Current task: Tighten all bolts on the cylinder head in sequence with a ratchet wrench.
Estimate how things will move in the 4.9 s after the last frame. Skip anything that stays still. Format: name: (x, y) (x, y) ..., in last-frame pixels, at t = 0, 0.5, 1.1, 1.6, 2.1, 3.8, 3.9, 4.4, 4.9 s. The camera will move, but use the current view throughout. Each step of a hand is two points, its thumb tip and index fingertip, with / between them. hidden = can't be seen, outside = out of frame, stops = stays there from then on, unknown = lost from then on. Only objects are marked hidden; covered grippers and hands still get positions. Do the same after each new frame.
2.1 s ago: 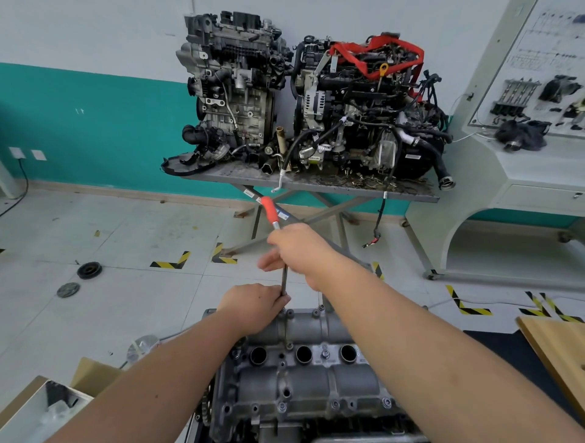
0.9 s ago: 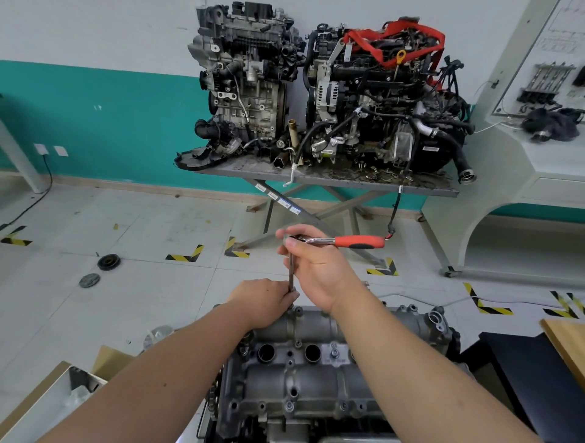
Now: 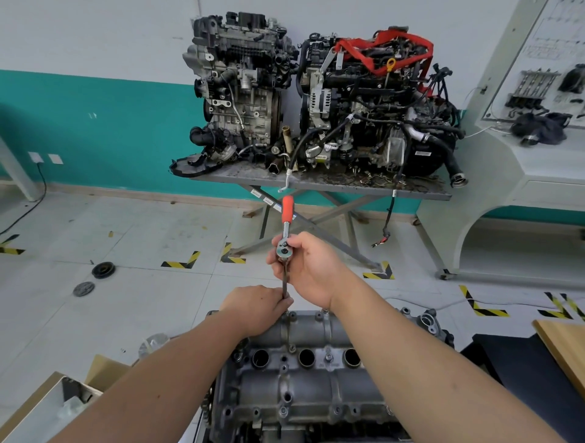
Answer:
red-handled ratchet wrench with extension bar: (286, 231) (324, 242) (257, 267) (315, 234) (270, 287) (255, 269) (248, 254) (323, 263) (271, 287)
left hand: (290, 296)/(277, 307) (291, 295)/(276, 306) (284, 291)/(277, 300) (290, 296)/(276, 309) (275, 298)/(269, 307) (287, 295)/(277, 303) stops
right hand: (287, 244)/(274, 247) (284, 234)/(299, 239) (263, 262)/(260, 245) (282, 233)/(285, 237) (275, 264)/(258, 250) (264, 260)/(258, 244) (260, 251)/(264, 249) (289, 238)/(279, 232) (274, 279)/(259, 245)

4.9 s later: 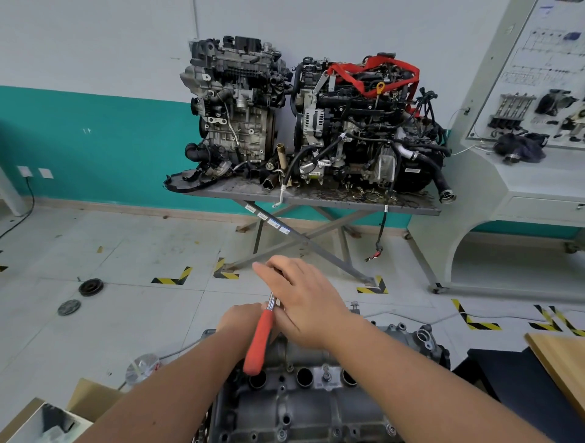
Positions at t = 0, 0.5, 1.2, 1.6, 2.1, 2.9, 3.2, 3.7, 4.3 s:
red-handled ratchet wrench with extension bar: (271, 304) (262, 296) (265, 251) (295, 249) (291, 249) (273, 291) (245, 271) (305, 247) (301, 251)
right hand: (273, 297)/(259, 262) (271, 289)/(257, 266) (268, 259)/(267, 273) (274, 253)/(286, 268) (282, 260)/(279, 265) (276, 275)/(270, 255) (256, 265)/(263, 255) (277, 247)/(275, 255) (278, 243)/(276, 250)

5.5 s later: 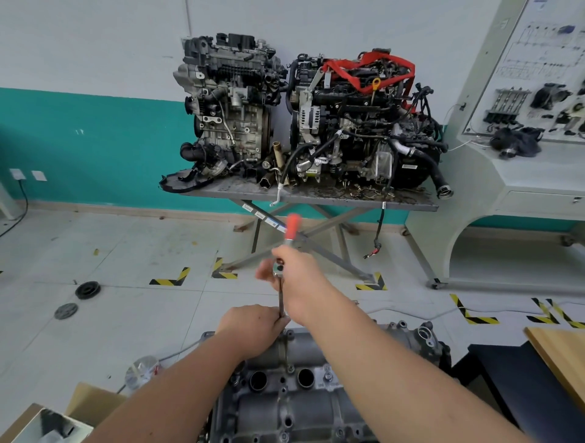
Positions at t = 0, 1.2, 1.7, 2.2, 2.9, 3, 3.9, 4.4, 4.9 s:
red-handled ratchet wrench with extension bar: (288, 243) (261, 249) (300, 286) (252, 279) (309, 279) (283, 292) (296, 248) (273, 271) (250, 294)
left hand: (287, 313)/(272, 326) (288, 314)/(275, 324) (279, 313)/(267, 327) (285, 311)/(273, 318) (286, 314)/(270, 326) (275, 317)/(270, 324) (289, 313)/(273, 324) unknown
right hand: (273, 254)/(263, 257) (266, 252)/(266, 268) (273, 263)/(267, 238) (258, 273)/(254, 258) (282, 255)/(273, 238) (271, 273)/(253, 255) (273, 259)/(266, 265) unknown

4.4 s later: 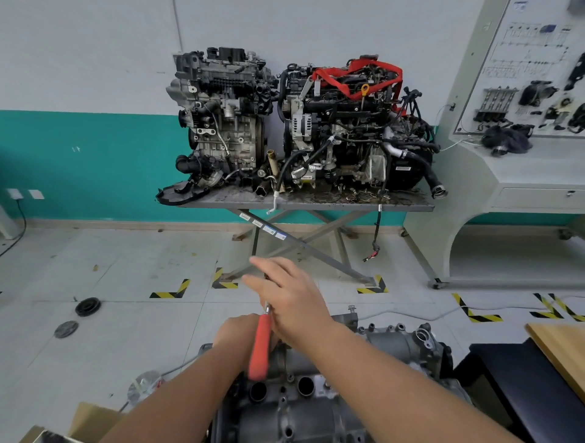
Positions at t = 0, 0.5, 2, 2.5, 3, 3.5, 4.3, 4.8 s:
red-handled ratchet wrench with extension bar: (268, 280) (247, 304) (244, 293) (319, 268) (264, 315) (246, 305) (301, 268) (291, 298)

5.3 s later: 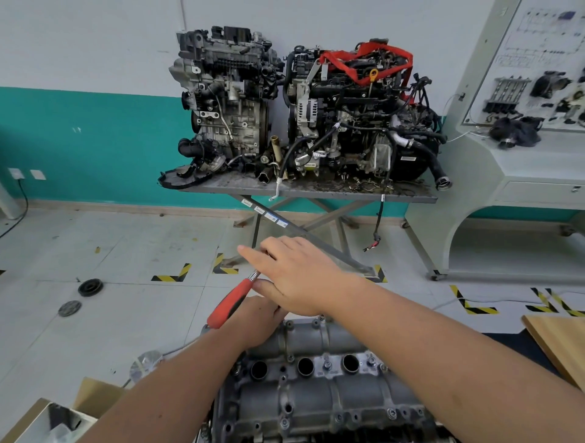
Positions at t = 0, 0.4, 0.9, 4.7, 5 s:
red-handled ratchet wrench with extension bar: (252, 279) (253, 246) (307, 270) (273, 235) (313, 259)
left hand: (281, 303)/(272, 306) (289, 303)/(274, 314) (283, 297)/(269, 317) (289, 302)/(274, 316) (286, 299)/(269, 316)
right hand: (252, 277)/(242, 242) (260, 244)/(264, 259) (276, 251)/(265, 238) (273, 246)/(267, 250) (284, 239)/(280, 244)

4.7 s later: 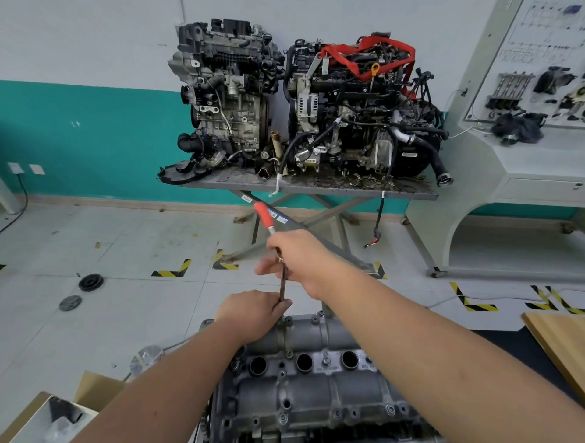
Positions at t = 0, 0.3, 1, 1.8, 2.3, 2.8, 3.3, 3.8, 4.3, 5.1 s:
red-handled ratchet wrench with extension bar: (271, 231) (312, 255) (256, 274) (306, 261) (246, 270) (255, 246) (249, 246) (259, 207) (298, 237) (369, 264)
left hand: (287, 298)/(272, 312) (285, 295)/(267, 312) (288, 290)/(275, 294) (281, 296)/(264, 314) (281, 297)/(271, 310) (284, 300)/(270, 315) (282, 300)/(273, 311) (298, 275)/(289, 290) (325, 308)/(313, 318) (385, 336)/(369, 350)
right hand: (271, 241)/(265, 246) (283, 234)/(278, 240) (258, 271)/(247, 243) (273, 242)/(269, 224) (262, 261)/(261, 259) (250, 251)/(267, 266) (246, 249)/(260, 263) (259, 207)/(276, 221) (312, 240)/(304, 251) (393, 263)/(380, 277)

